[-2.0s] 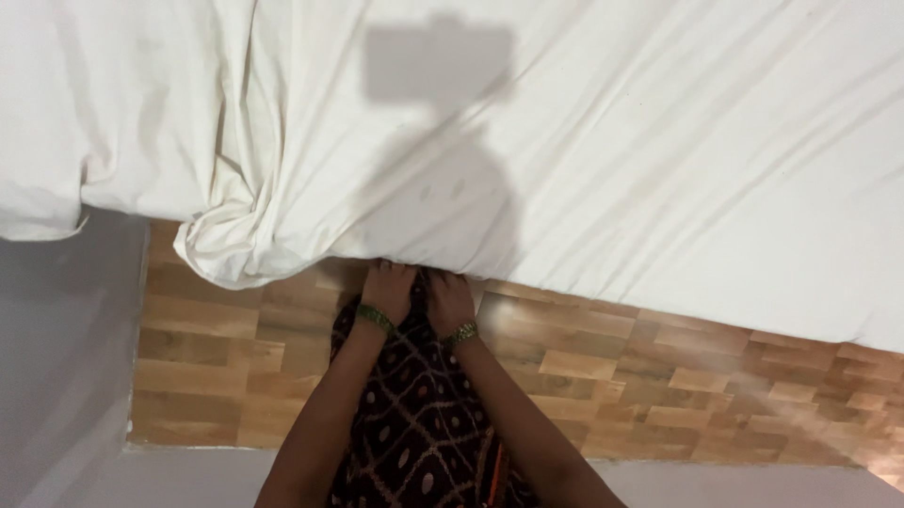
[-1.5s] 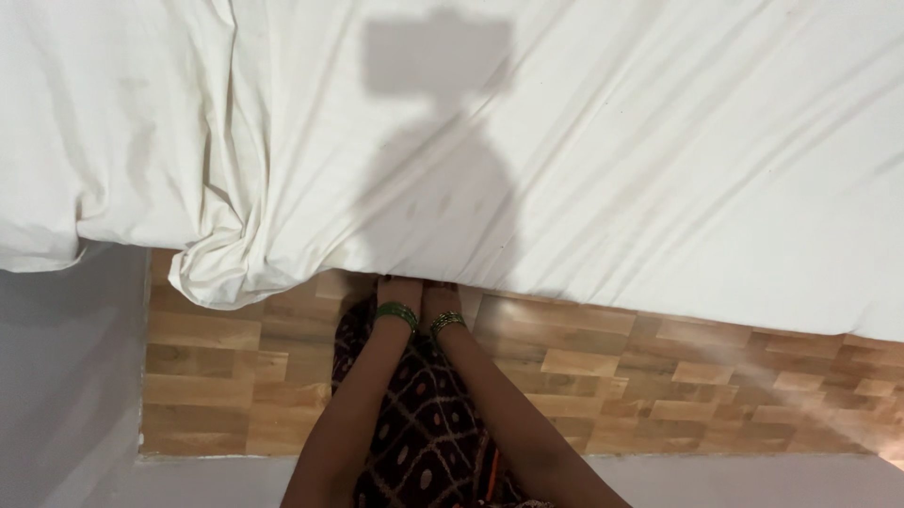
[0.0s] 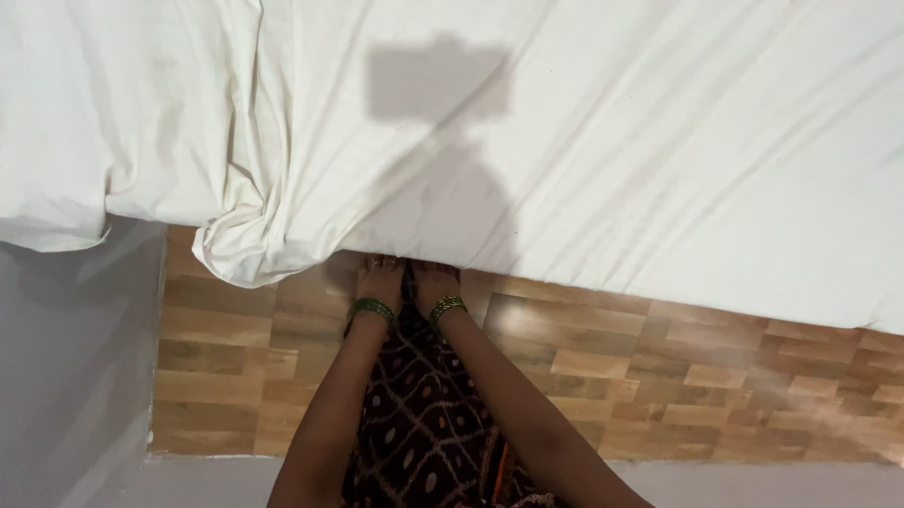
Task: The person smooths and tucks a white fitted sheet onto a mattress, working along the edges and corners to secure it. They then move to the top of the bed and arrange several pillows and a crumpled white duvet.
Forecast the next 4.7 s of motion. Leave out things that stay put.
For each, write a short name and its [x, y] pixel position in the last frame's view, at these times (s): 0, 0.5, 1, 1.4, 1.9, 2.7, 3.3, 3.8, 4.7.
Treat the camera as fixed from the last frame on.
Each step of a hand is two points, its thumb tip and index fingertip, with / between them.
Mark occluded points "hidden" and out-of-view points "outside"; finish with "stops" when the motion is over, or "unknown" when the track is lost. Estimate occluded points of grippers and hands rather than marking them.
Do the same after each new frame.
left hand: [395, 288]/[400, 258] [405, 275]/[401, 267] [404, 267]/[390, 258] [398, 256]/[391, 256] [399, 277]/[397, 250] [402, 281]/[396, 268] [398, 275]/[394, 264] [386, 302]/[385, 254] [383, 269]/[372, 255]
right hand: [418, 291]/[418, 257] [410, 303]/[418, 269] [405, 284]/[414, 262] [405, 288]/[412, 272] [407, 295]/[412, 254] [403, 306]/[413, 270] [404, 301]/[412, 265] [425, 302]/[411, 256] [378, 305]/[399, 293]

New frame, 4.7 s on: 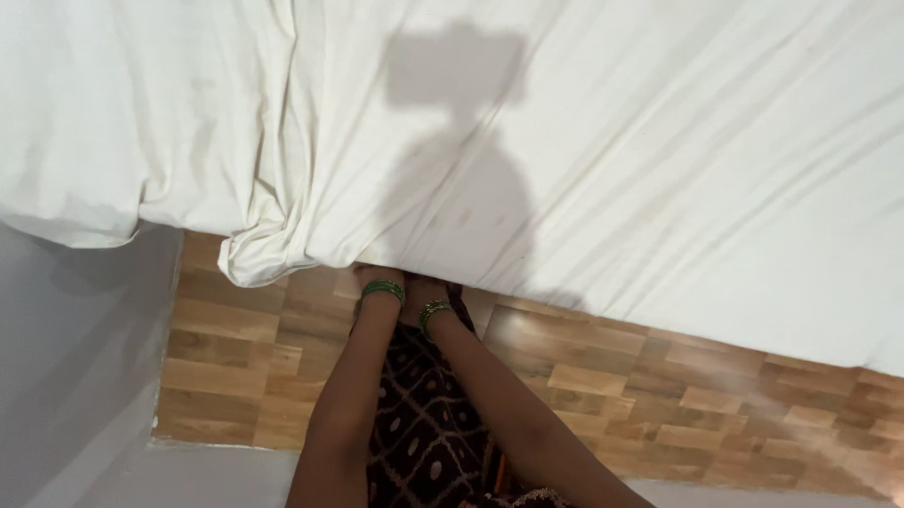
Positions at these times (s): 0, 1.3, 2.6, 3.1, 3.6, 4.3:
white bed sheet: [501, 155] [503, 173] [503, 182] [496, 178] [513, 184] [517, 175]
left hand: [397, 276]/[386, 262] [387, 324]/[387, 280] [409, 280]/[399, 259] [396, 321]/[397, 285] [383, 296]/[387, 275] [397, 291]/[396, 282]
right hand: [391, 312]/[412, 300] [395, 312]/[404, 279] [410, 308]/[411, 292] [426, 310]/[415, 287] [400, 319]/[403, 284] [396, 322]/[404, 287]

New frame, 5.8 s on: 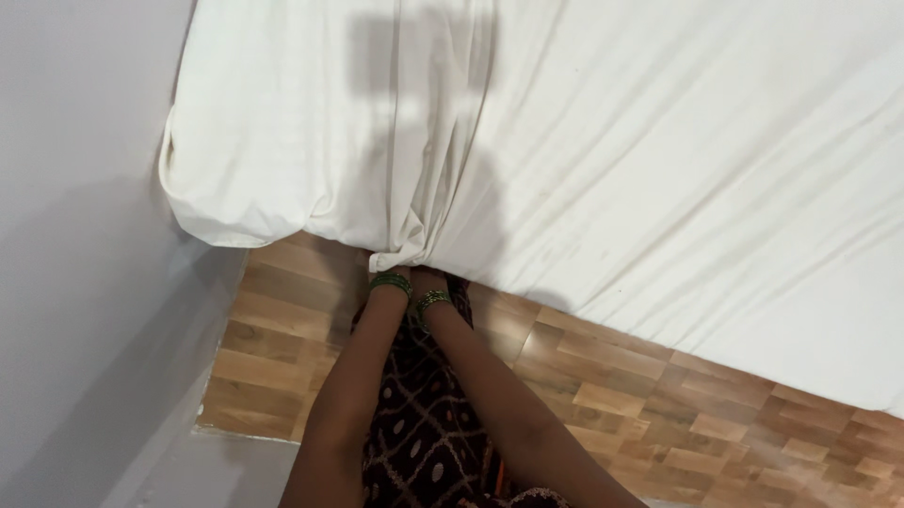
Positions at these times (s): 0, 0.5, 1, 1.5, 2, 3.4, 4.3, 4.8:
left hand: [406, 267]/[401, 257] [410, 266]/[404, 256] [413, 267]/[405, 257] [502, 377]/[503, 348] [496, 329]/[522, 326] [377, 156]/[334, 118] [314, 147]/[322, 122] [322, 155]/[323, 129]
right hand: [402, 295]/[409, 257] [411, 295]/[411, 274] [446, 199]/[485, 164] [452, 204]/[492, 174] [456, 218]/[495, 190] [470, 220]/[514, 198] [381, 249]/[416, 204] [382, 249]/[417, 207]

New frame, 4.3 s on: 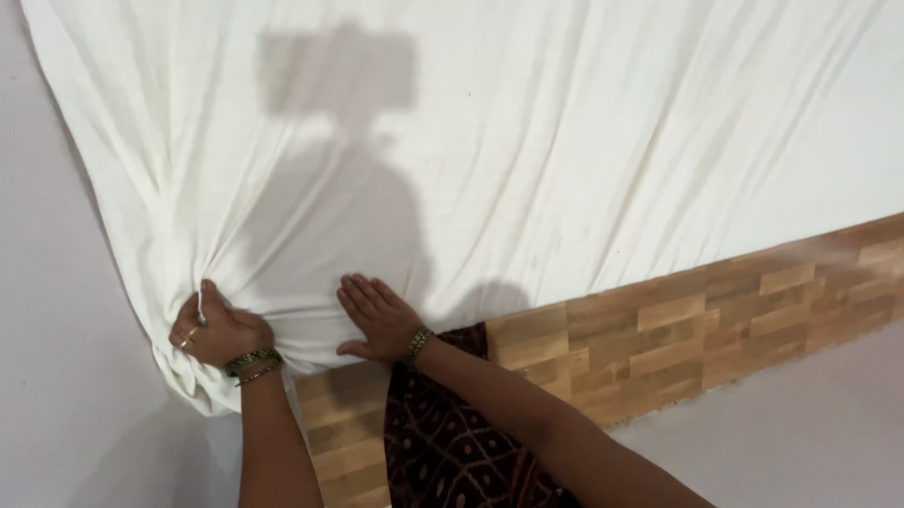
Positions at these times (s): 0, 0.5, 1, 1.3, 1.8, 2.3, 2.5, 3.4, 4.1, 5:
white bed sheet: [452, 158] [463, 151] [458, 141] [443, 140] [437, 132] [449, 109] [449, 107] [446, 129] [451, 156] [420, 185]
left hand: [216, 306]/[206, 281] [229, 307]/[211, 286] [225, 297]/[217, 290] [233, 292]/[220, 292] [237, 266]/[227, 274] [233, 258]/[223, 267] [232, 259]/[219, 265] [227, 276]/[216, 284] [223, 275]/[219, 276] [321, 376]/[315, 367]
right hand: [339, 348]/[343, 287] [339, 349]/[345, 289] [348, 333]/[374, 306] [354, 309]/[372, 303] [347, 290]/[357, 289] [372, 288]/[391, 303] [437, 262]/[454, 264] [402, 255]/[416, 262] [333, 339]/[322, 325] [325, 295]/[313, 255]

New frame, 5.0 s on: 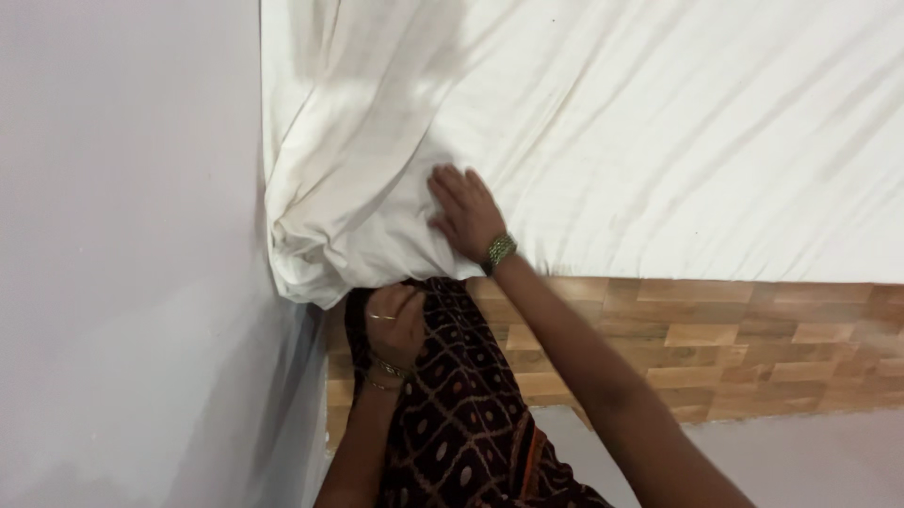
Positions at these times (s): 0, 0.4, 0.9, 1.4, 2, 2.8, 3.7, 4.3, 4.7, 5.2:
white bed sheet: [572, 141] [581, 140] [587, 134] [591, 133] [595, 129] [605, 131] [598, 113] [609, 118] [611, 119] [598, 106]
left hand: [418, 298]/[416, 288] [436, 295]/[442, 273] [460, 275]/[455, 278] [463, 252]/[449, 241] [444, 280]/[442, 283] [433, 268]/[427, 260] [406, 290]/[408, 272] [407, 296]/[406, 288] [411, 291]/[407, 283] [410, 281]/[405, 270]
right hand: [431, 224]/[433, 182] [476, 290]/[478, 275] [467, 301]/[473, 277] [462, 289]/[470, 258] [453, 289]/[457, 280] [429, 275]/[439, 258] [419, 290]/[424, 275] [416, 294]/[416, 274] [416, 285]/[417, 266] [424, 303]/[416, 286]

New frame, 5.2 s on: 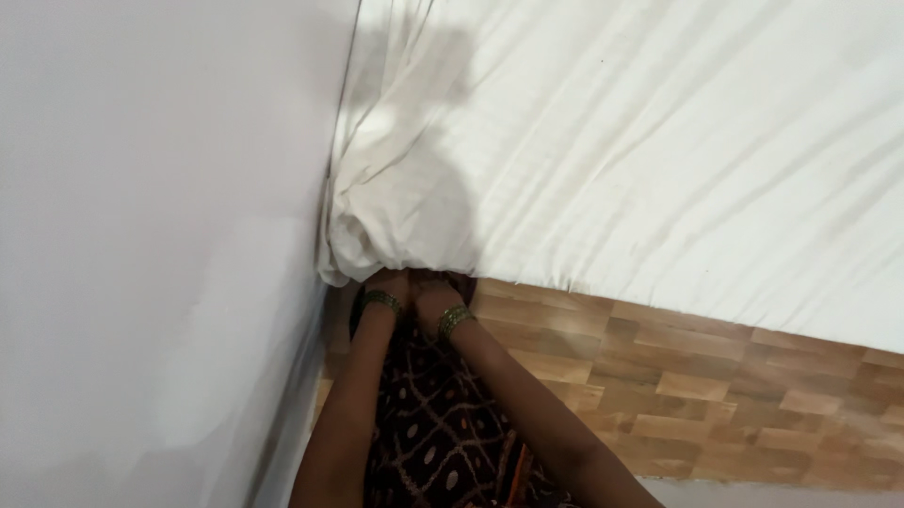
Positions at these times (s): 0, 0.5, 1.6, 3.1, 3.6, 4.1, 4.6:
white bed sheet: [621, 155] [614, 142] [625, 84] [583, 9] [540, 32] [527, 15] [538, 14]
left hand: [407, 282]/[403, 271] [333, 245]/[297, 240] [278, 232]/[272, 216] [402, 225]/[375, 254] [419, 232]/[389, 274] [426, 230]/[396, 262] [426, 229]/[398, 258]
right hand: [421, 305]/[416, 287] [403, 244]/[394, 231] [418, 160]/[441, 116] [351, 149]/[381, 100] [312, 164]/[292, 130] [244, 225]/[242, 214] [278, 203]/[243, 192]

